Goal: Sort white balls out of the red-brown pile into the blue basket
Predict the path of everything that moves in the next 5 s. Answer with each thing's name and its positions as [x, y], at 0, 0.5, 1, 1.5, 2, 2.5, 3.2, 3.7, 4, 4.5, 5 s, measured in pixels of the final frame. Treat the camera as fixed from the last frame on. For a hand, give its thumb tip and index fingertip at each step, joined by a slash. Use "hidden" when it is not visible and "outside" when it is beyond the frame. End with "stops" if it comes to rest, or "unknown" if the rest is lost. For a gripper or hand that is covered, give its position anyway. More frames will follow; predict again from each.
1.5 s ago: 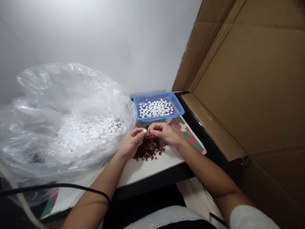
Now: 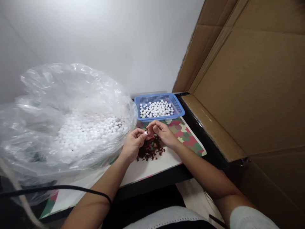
small white ball: hidden [140, 139] [143, 139] [145, 134] [145, 133] [146, 135] [157, 126] hidden hidden hidden hidden
small white ball: hidden [139, 142] hidden hidden hidden hidden hidden hidden [146, 134] stops
left hand: [148, 133]/[146, 134] [142, 129]/[145, 134] [147, 133]/[146, 136] stops
right hand: [154, 127]/[148, 128] [148, 133]/[148, 130] [165, 114]/[165, 106] [156, 138]/[155, 137] [149, 131]/[150, 130] [148, 133]/[148, 133] [155, 130]/[152, 127] [153, 135]/[151, 136] [149, 130]/[149, 130] [147, 132]/[148, 131] [147, 132]/[147, 131]

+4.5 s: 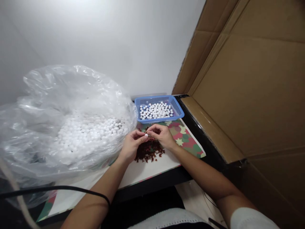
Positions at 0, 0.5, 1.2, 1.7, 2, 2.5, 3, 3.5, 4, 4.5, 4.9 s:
handful of white balls: hidden hidden hidden hidden hidden hidden hidden [109, 125] [139, 137] stops
small white ball: hidden hidden hidden hidden hidden hidden hidden [106, 135] [134, 147] [135, 149] [136, 150]
left hand: [149, 136]/[145, 136] [147, 136]/[144, 137] [145, 135]/[142, 132] [144, 134]/[144, 132] [143, 132]/[142, 132] [110, 128]/[109, 125] [103, 121]/[104, 121] [112, 114]/[114, 114] [143, 127]/[145, 129] [144, 128]/[148, 130] [144, 128]/[148, 130]
right hand: [148, 133]/[148, 132] [148, 133]/[147, 132] [146, 136]/[145, 135] [147, 135]/[146, 132] [153, 118]/[151, 115] [150, 130]/[148, 131] [149, 134]/[149, 135] [151, 129]/[151, 129] [150, 130]/[150, 131] [150, 131]/[149, 132] [150, 130]/[149, 129]

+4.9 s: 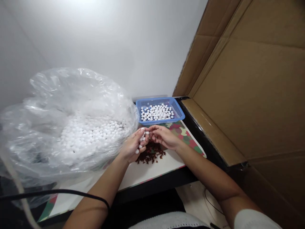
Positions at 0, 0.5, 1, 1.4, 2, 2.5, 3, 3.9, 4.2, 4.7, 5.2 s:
handful of white balls: [142, 140] [137, 135] [137, 139] [139, 142] [136, 141] [139, 142] [139, 141] [140, 140] [141, 141] [142, 143] [139, 138]
small white ball: [137, 151] [126, 147] [155, 138] stops
small white ball: hidden hidden hidden hidden [140, 133] [145, 133] [146, 132] [146, 134] stops
left hand: [145, 129]/[150, 131] [136, 130]/[140, 127] [140, 132]/[141, 132] [142, 134]/[144, 137] [142, 135]/[147, 128] [146, 134]/[148, 131] [146, 133]/[149, 130] [147, 133]/[149, 131] [148, 136]/[149, 133] [148, 134]/[149, 134] [149, 134]/[148, 136]
right hand: [151, 131]/[150, 131] [155, 95]/[156, 96] [154, 130]/[151, 129] [138, 184]/[136, 182] [154, 137]/[156, 136] [153, 128]/[155, 125] [151, 134]/[151, 133] [148, 137]/[146, 131] [159, 131]/[160, 129] [160, 137]/[160, 138] [151, 134]/[152, 135]

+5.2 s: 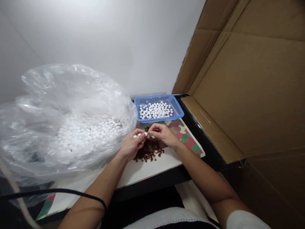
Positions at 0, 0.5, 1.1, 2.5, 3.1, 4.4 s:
handful of white balls: [137, 136] [138, 135] [139, 135] [143, 140] [143, 141] [139, 139]
small white ball: [146, 134] [146, 134] hidden [153, 130] [152, 131] [152, 134]
right hand: [149, 133]/[150, 133] [148, 134]/[149, 135] [146, 135]/[146, 133] [146, 132]/[149, 135] [146, 133]/[148, 135] [156, 141]/[155, 141]

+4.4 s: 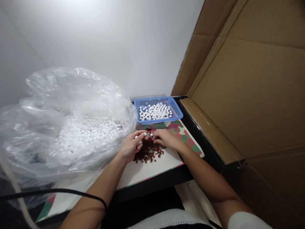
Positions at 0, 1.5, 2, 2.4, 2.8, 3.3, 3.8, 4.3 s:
right hand: [155, 142]/[155, 142] [149, 134]/[150, 135] [147, 136]/[150, 135] [154, 138]/[155, 138] [156, 140]/[153, 142] [149, 136]/[150, 136] [151, 134]/[149, 133] [152, 129]/[154, 129]

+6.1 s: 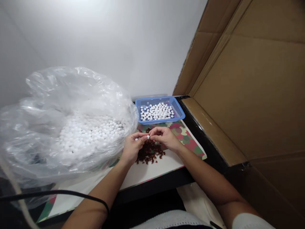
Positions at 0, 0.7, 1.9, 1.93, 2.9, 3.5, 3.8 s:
small white ball: [148, 137] [151, 128] hidden hidden hidden hidden hidden
small white ball: hidden hidden [147, 137] [147, 137] [146, 136] [164, 108] hidden
left hand: [149, 136]/[149, 136] [143, 131]/[142, 134] [149, 135]/[151, 134] [149, 135]/[150, 134] [148, 134]/[146, 136] [142, 129]/[145, 139] [143, 130]/[144, 137]
right hand: [150, 138]/[151, 137] [151, 128]/[151, 127] [158, 125]/[158, 126] [158, 125]/[159, 126] [149, 138]/[150, 136] [162, 112]/[160, 106] [175, 148]/[173, 144]

